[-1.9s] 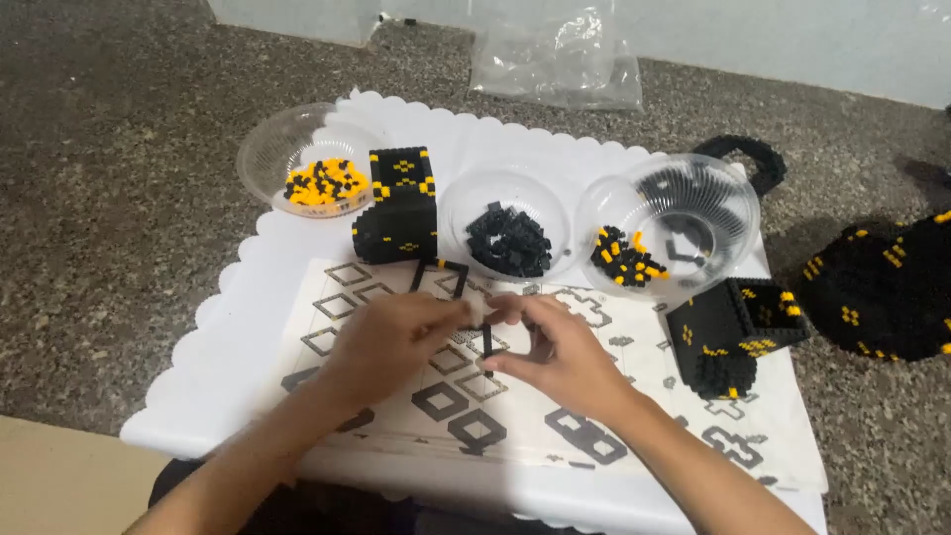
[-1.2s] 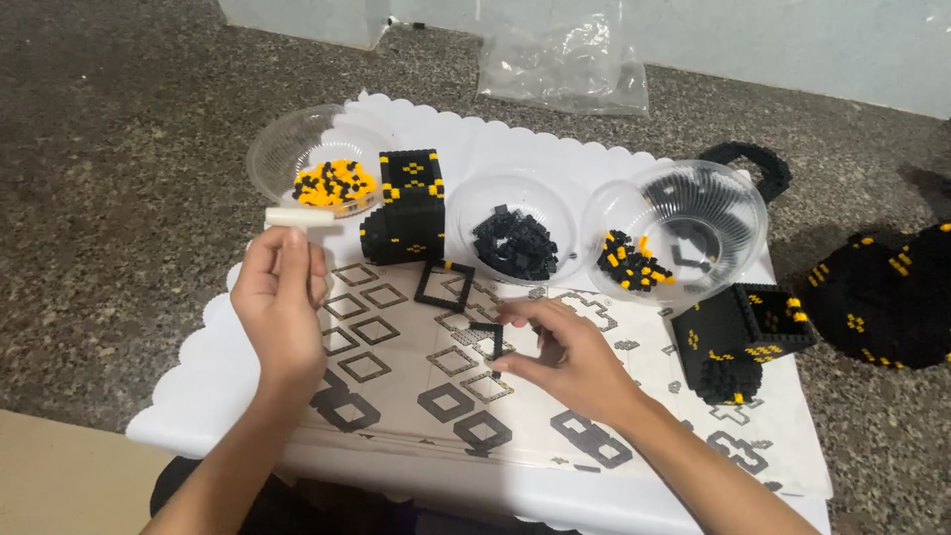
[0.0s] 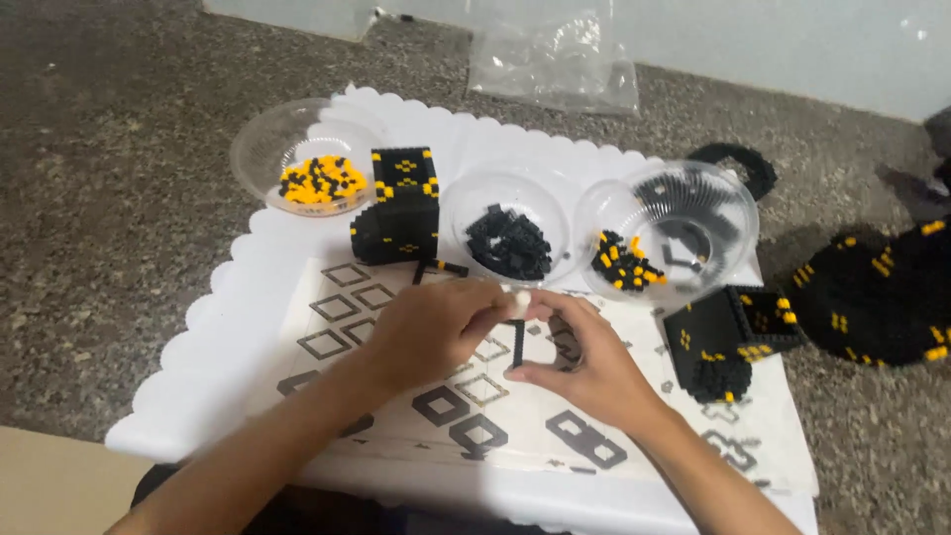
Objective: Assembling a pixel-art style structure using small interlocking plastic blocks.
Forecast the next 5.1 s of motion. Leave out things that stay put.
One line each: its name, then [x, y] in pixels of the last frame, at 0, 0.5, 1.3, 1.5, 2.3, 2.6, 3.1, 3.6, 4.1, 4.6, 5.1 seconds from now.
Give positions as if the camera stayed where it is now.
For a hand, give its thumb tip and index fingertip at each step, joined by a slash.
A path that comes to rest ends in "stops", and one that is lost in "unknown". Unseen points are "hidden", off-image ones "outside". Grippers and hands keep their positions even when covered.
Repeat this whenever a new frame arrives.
small white mallet with stick handle: [519, 305] [517, 310] [517, 302] [515, 296] [504, 295] [507, 312] [516, 304] [507, 299] [504, 311] [515, 300] [356, 274]
left hand: [500, 312]/[504, 312] [503, 321]/[502, 326] [505, 307]/[506, 309] [498, 303]/[504, 302] [494, 305]/[502, 300] [493, 320]/[501, 314] [507, 322]/[513, 318] [497, 310]/[503, 304] [492, 316]/[500, 309] [505, 308]/[510, 299] [369, 297]/[371, 289]

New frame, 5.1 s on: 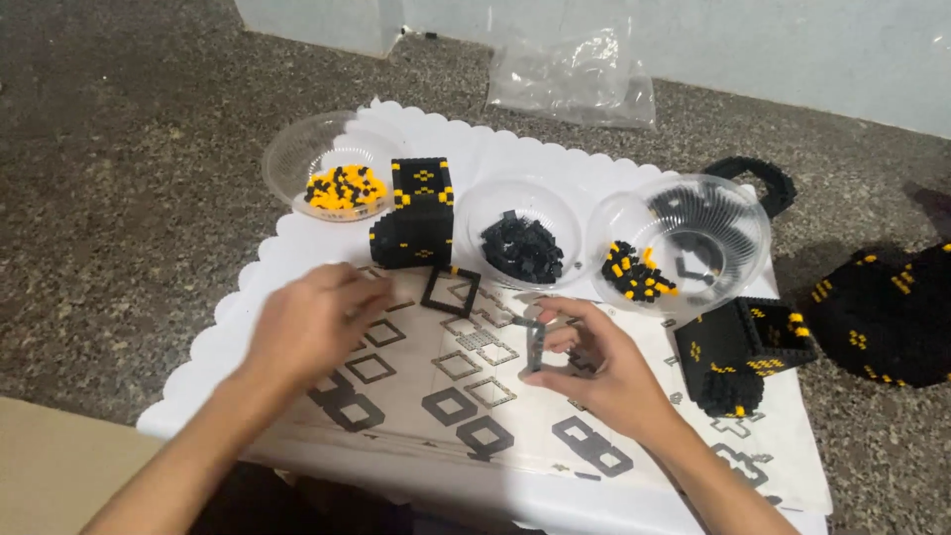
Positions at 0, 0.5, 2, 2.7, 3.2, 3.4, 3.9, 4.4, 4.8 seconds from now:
small white mallet with stick handle: [371, 278] [319, 288] [355, 286] stops
L-shaped black block assembly: [535, 336] [553, 346] [541, 311] [577, 282] [588, 277] [591, 277] [577, 284] stops
left hand: [384, 300]/[386, 292] [355, 275]/[363, 266] [508, 299]/[520, 284] [509, 281]/[514, 257] [502, 291]/[505, 288] [504, 300]/[505, 298] [516, 283]/[532, 266] [514, 283]/[541, 271] [518, 280]/[546, 271]
right hand: [527, 387]/[540, 305] [555, 356]/[560, 309] [554, 309]/[555, 275] [589, 290]/[599, 255] [596, 281]/[611, 250] [602, 280]/[618, 252] [579, 289]/[594, 263] stops

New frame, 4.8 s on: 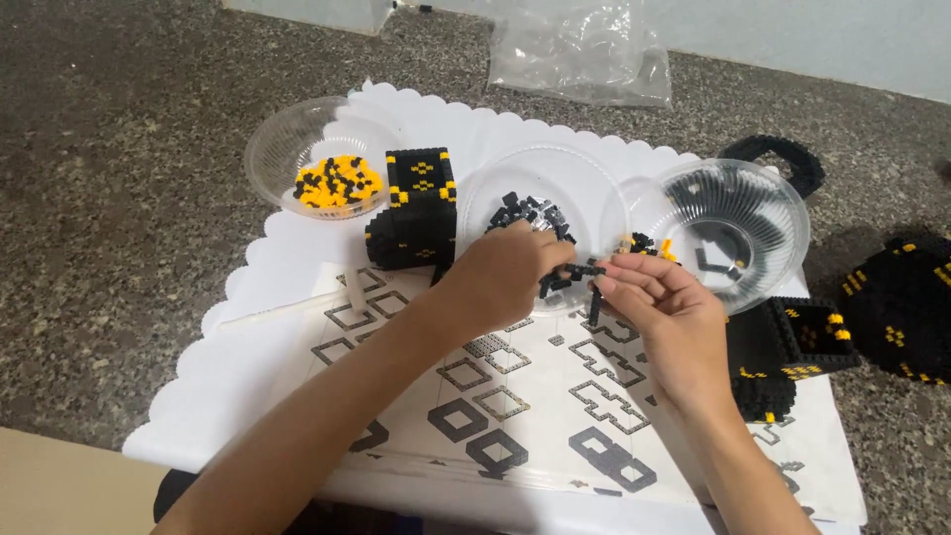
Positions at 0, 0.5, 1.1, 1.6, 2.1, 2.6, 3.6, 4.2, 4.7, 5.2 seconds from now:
L-shaped black block assembly: [597, 282] [597, 284] [581, 302] [558, 355] [557, 358] [556, 359] [558, 352] [568, 347] [564, 355] [563, 347]
small black block: hidden hidden [516, 243] [496, 264] [476, 284] [480, 288] [497, 315] [498, 302] [507, 318] [531, 334]
left hand: [530, 279]/[559, 268] [539, 274]/[551, 275] [517, 241]/[535, 238] [481, 279]/[492, 275] [474, 291]/[485, 288] [477, 297]/[491, 290] [496, 325]/[520, 314] [494, 313]/[521, 300] [509, 327]/[520, 323] [535, 344]/[540, 329]
right hand: [603, 288]/[614, 260] [604, 287]/[614, 261] [591, 303]/[591, 272] [561, 344]/[554, 330] [568, 354]/[555, 339] [561, 360]/[550, 341] [548, 393]/[541, 329] [546, 382]/[546, 324] [551, 410]/[550, 320] [552, 409]/[554, 313]

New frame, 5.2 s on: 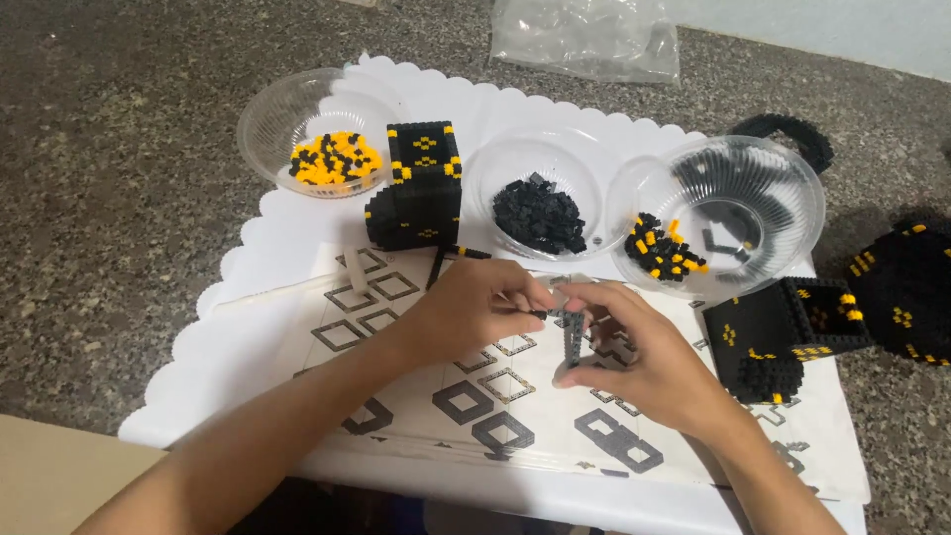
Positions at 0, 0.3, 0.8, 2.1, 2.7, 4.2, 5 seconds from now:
left hand: [543, 324]/[548, 309] [543, 319]/[550, 295] [544, 323]/[551, 295] [536, 323]/[548, 294] [537, 324]/[551, 293] [540, 340]/[557, 308] [466, 342]/[480, 316]
right hand: [560, 390]/[561, 293] [566, 373]/[566, 282] [567, 368]/[566, 281] [573, 360]/[570, 271] [569, 368]/[567, 277] [566, 360]/[565, 290] [571, 335]/[570, 298]

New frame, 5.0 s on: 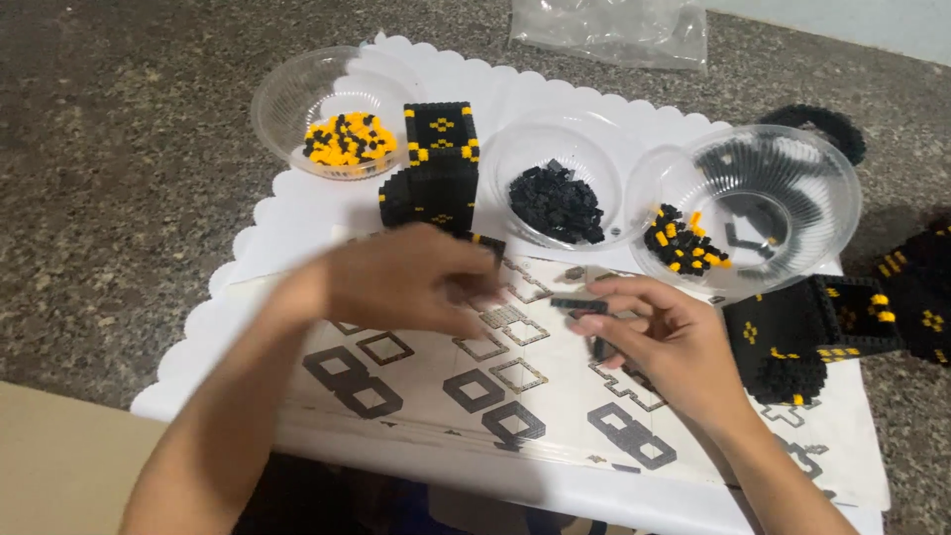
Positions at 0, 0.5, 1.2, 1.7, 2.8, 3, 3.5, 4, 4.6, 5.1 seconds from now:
small white mallet with stick handle: [368, 253] [367, 253] [588, 270] [587, 282] [575, 287] [579, 288] [573, 282] [584, 272] [584, 286] [543, 282]
L-shaped black block assembly: [590, 311] [588, 308] [595, 318] [600, 319] [601, 320] [604, 321] [604, 319] [603, 317] [604, 319] [623, 308]
small black block: [559, 303] [553, 300] [559, 304] hidden hidden hidden [565, 303] [564, 303] [571, 307] [584, 293]
left hand: [481, 329]/[495, 303] [334, 264]/[335, 264] [544, 296]/[555, 301] [556, 306]/[563, 294] [550, 306]/[551, 300] [555, 308]/[556, 301] [547, 300]/[551, 288] [558, 291]/[567, 278] [557, 303]/[563, 295] [530, 294]/[530, 281]
right hand: [587, 326]/[588, 288] [579, 336]/[573, 292] [574, 373]/[589, 292] [571, 374]/[595, 271] [573, 373]/[595, 275] [576, 373]/[596, 274] [579, 371]/[595, 274] [578, 372]/[594, 275] [580, 372]/[596, 275] [592, 349]/[609, 266]

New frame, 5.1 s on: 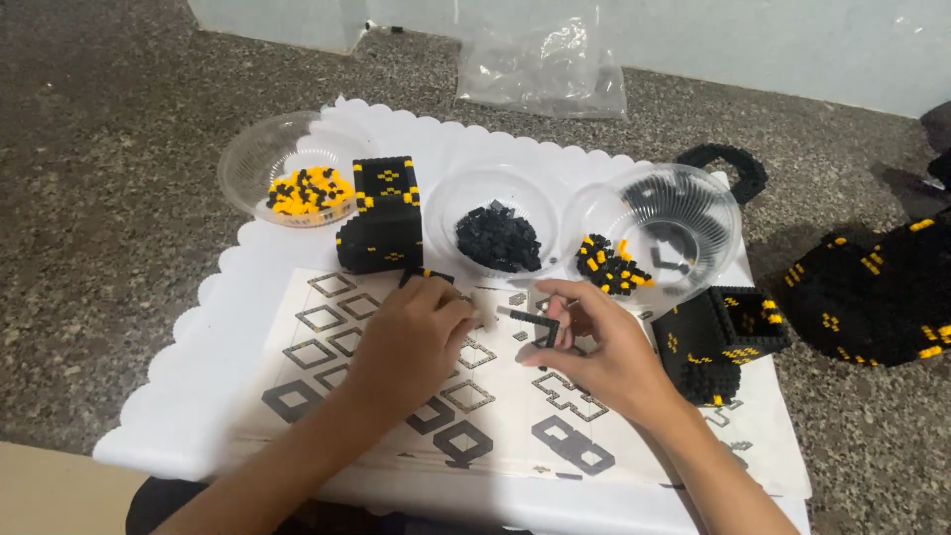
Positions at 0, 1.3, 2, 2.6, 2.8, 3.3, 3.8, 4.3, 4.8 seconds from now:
small white mallet with stick handle: [484, 309] [519, 313] [512, 304] [501, 322] [507, 325] [485, 302] [403, 338] [403, 338] hidden
L-shaped black block assembly: [545, 325] [552, 309] [551, 311] [540, 341] [539, 347] [539, 347] [539, 347] [541, 355] [558, 333]
small black block: hidden hidden hidden hidden hidden [551, 291] [545, 314] [529, 307] [542, 293]
left hand: [470, 320]/[470, 309] [520, 293]/[529, 284] [522, 300]/[534, 293] [521, 315]/[521, 326] [517, 325]/[514, 335] [535, 301]/[542, 273] [535, 319]/[537, 310] [531, 312]/[534, 302] [524, 295]/[533, 284]
right hand: [527, 366]/[537, 290] [625, 279]/[611, 242] [619, 289]/[603, 255] [611, 291]/[594, 252] [613, 287]/[593, 249] [566, 297]/[566, 230] [560, 326]/[553, 273] [543, 347]/[535, 330] [566, 329]/[557, 287]

